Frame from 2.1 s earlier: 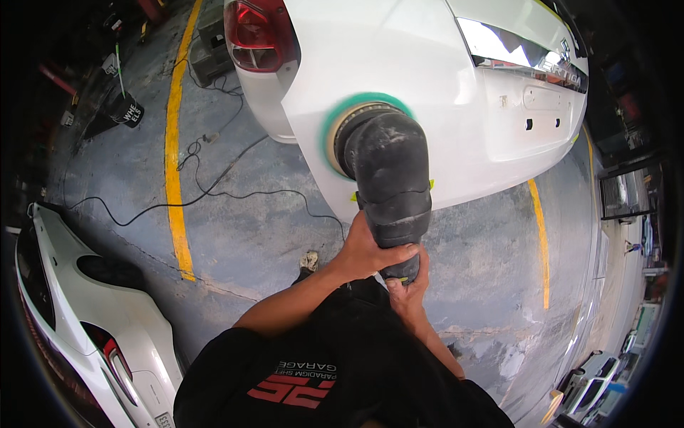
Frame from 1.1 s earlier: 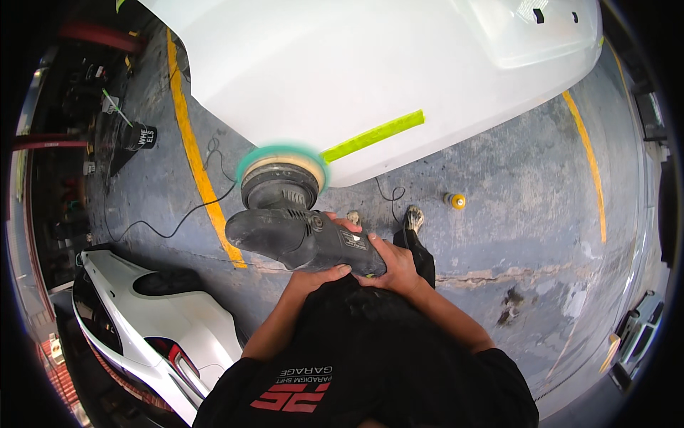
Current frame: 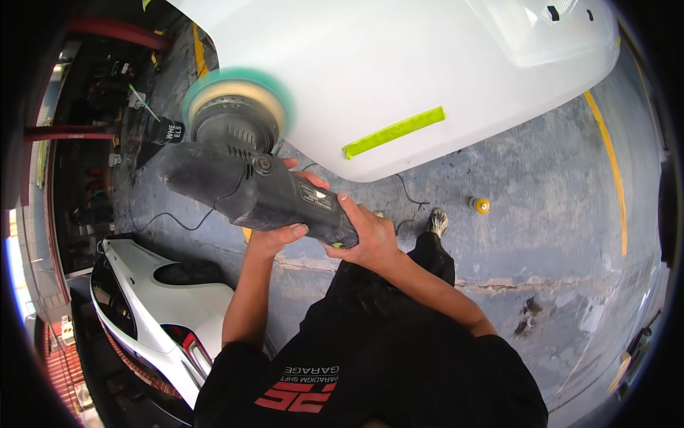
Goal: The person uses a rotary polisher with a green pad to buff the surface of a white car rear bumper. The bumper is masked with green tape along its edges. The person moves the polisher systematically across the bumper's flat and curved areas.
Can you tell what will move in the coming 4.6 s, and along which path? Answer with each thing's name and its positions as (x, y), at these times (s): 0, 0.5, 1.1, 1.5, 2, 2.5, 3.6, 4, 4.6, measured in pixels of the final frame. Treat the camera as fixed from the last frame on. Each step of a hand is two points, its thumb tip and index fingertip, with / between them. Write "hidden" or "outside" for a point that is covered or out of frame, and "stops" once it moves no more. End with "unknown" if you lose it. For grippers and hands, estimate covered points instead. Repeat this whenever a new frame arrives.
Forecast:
black rotary polisher with green pad: (254, 182) (327, 231) (367, 235) (429, 215) (470, 186) (406, 223) (463, 181) (446, 196) (453, 181)
left hand: (310, 228)/(296, 158) (377, 267)/(364, 214) (415, 269)/(406, 224) (469, 252)/(461, 212) (494, 236)/(480, 198) (445, 246)/(432, 208) (520, 209)/(491, 169) (499, 221)/(466, 175) (509, 204)/(473, 158)
right hand: (328, 247)/(342, 195) (382, 274)/(393, 233) (418, 277)/(429, 237) (458, 257)/(476, 216) (476, 244)/(489, 204) (440, 253)/(452, 211) (533, 221)/(529, 184) (534, 226)/(516, 198) (546, 192)/(526, 173)

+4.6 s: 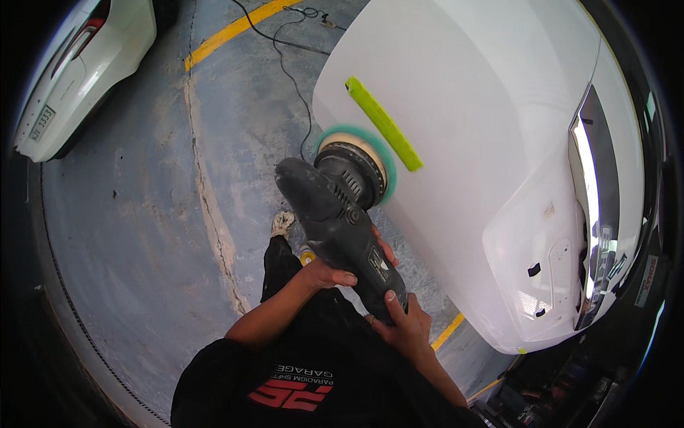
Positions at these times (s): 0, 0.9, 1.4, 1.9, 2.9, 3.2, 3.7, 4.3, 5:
black rotary polisher with green pad: (344, 216) (289, 156) (315, 188) (328, 189) (284, 154) (287, 147) (316, 186) (330, 204) (289, 160)
left hand: (353, 282)/(378, 229) (292, 210)/(324, 167) (325, 249)/(351, 200) (333, 254)/(361, 201) (288, 210)/(321, 177) (289, 196)/(326, 161) (323, 245)/(351, 197) (344, 267)/(366, 219) (292, 209)/(322, 170)
right hand: (370, 320)/(381, 290) (333, 274)/(333, 230) (355, 302)/(364, 263) (361, 303)/(371, 266) (333, 293)/(337, 235) (334, 282)/(339, 222) (356, 308)/(362, 265) (368, 320)/(379, 281) (331, 279)/(336, 231)

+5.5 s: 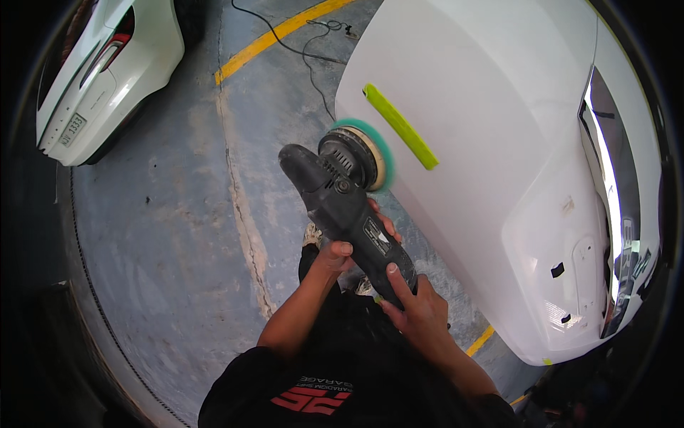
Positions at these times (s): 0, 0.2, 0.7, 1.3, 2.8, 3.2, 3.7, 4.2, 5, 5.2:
black rotary polisher with green pad: (342, 195) (314, 159) (404, 254) (344, 176) (392, 239) (436, 256) (449, 160) (484, 192) (482, 196) (456, 170)
left hand: (350, 249)/(377, 204) (314, 206)/(351, 164) (407, 311)/(428, 267) (343, 227)/(373, 183) (404, 300)/(421, 260) (443, 326)/(462, 288) (453, 241)/(472, 195) (487, 265)/(491, 213) (485, 271)/(484, 221) (467, 237)/(470, 193)
right hand: (381, 307)/(387, 267) (357, 272)/(358, 228) (413, 339)/(434, 316) (376, 287)/(384, 246) (402, 347)/(430, 310) (416, 353)/(452, 330) (426, 297)/(478, 265) (450, 314)/(498, 289) (451, 310)/(494, 290) (443, 290)/(482, 266)

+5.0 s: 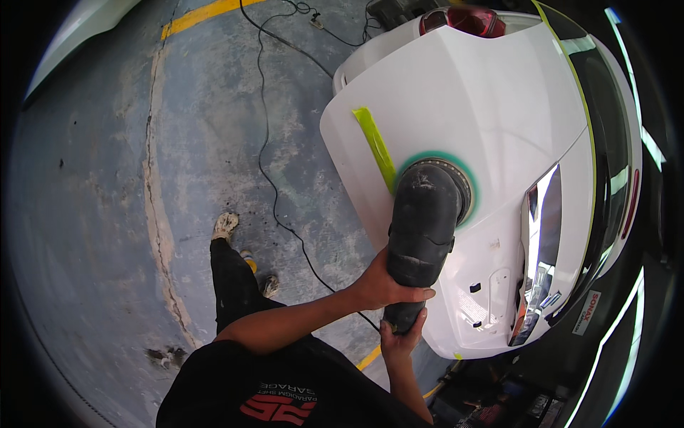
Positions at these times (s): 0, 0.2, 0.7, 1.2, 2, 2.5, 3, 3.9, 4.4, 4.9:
black rotary polisher with green pad: (424, 227) (407, 201) (404, 183) (377, 141) (374, 140) (389, 175) (433, 235) (393, 237) (407, 253) (389, 213)
white car tailgate with green tape: (488, 209) (488, 209) (488, 209) (488, 209) (488, 209) (488, 209) (488, 209) (476, 188) (503, 198) (509, 190)
left hand: (429, 296)/(427, 251) (419, 269)/(421, 228) (421, 255)/(420, 214) (403, 200)/(401, 171) (397, 207)/(400, 174) (374, 240)/(387, 201) (402, 286)/(413, 234) (469, 38)/(472, 74) (500, 29)/(504, 81) (500, 4)/(508, 76)
right hand: (380, 321)/(425, 307) (373, 303)/(416, 287) (377, 294)/(421, 274) (365, 261)/(409, 231) (357, 256)/(398, 233) (289, 249)/(350, 244) (348, 234)/(392, 256) (350, 179)/(362, 231) (334, 169)/(361, 241) (298, 134)/(344, 227)

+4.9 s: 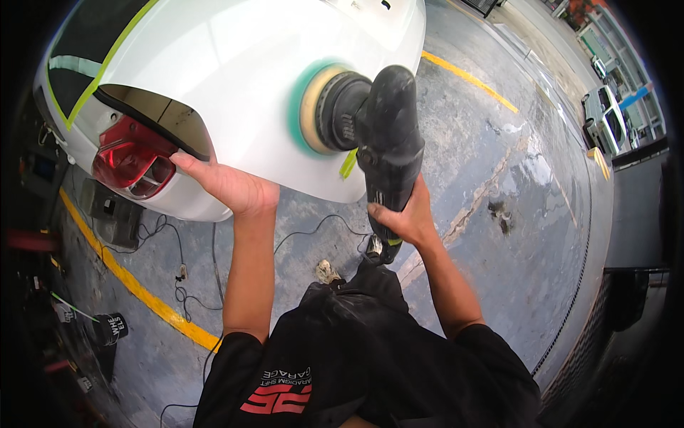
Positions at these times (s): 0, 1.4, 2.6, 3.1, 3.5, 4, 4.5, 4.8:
black rotary polisher with green pad: (379, 137) (357, 227) (447, 147) (447, 140) (438, 162) (432, 200) (424, 221) (442, 185)
white car tailgate with green tape: (286, 45) (299, 35) (320, 61) (313, 64) (318, 47) (313, 61) (306, 28) (305, 30)
left hand: (170, 158)/(211, 103) (214, 103)/(203, 79) (362, 143)/(272, 144) (371, 167)/(303, 150) (372, 166)/(300, 146) (239, 172)/(183, 141) (211, 118)/(233, 87) (193, 137)/(214, 99)
right hand: (373, 206)/(396, 156) (389, 292)/(404, 240) (466, 196)/(465, 157) (466, 193)/(465, 156) (462, 216)/(467, 174) (441, 259)/(451, 213) (424, 282)/(441, 236) (445, 241)/(451, 199)

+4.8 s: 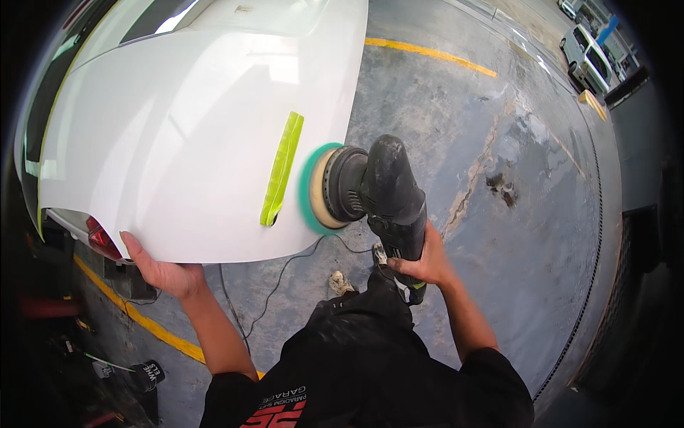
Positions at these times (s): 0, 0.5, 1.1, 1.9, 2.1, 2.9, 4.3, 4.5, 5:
black rotary polisher with green pad: (383, 199) (386, 152) (384, 148) (364, 189) (351, 230) (348, 254) (336, 62) (320, 22) (289, 85)
white car tailgate with green tape: (214, 80) (217, 67) (203, 78) (209, 78) (213, 77) (213, 82) (182, 58) (166, 56) (199, 14)
left hand: (124, 238)/(132, 199) (115, 252)/(120, 208) (106, 247)/(109, 205) (109, 237)/(112, 196) (111, 237)/(115, 193) (112, 240)/(116, 196) (119, 243)/(102, 220) (118, 252)/(104, 213) (120, 270)/(104, 214)
right hand: (392, 263)/(401, 210) (397, 211)/(401, 165) (402, 202)/(411, 151) (402, 249)/(404, 198) (400, 272)/(400, 220) (414, 290)/(403, 235) (383, 131)/(375, 66) (353, 100)/(357, 48) (334, 174)/(347, 88)

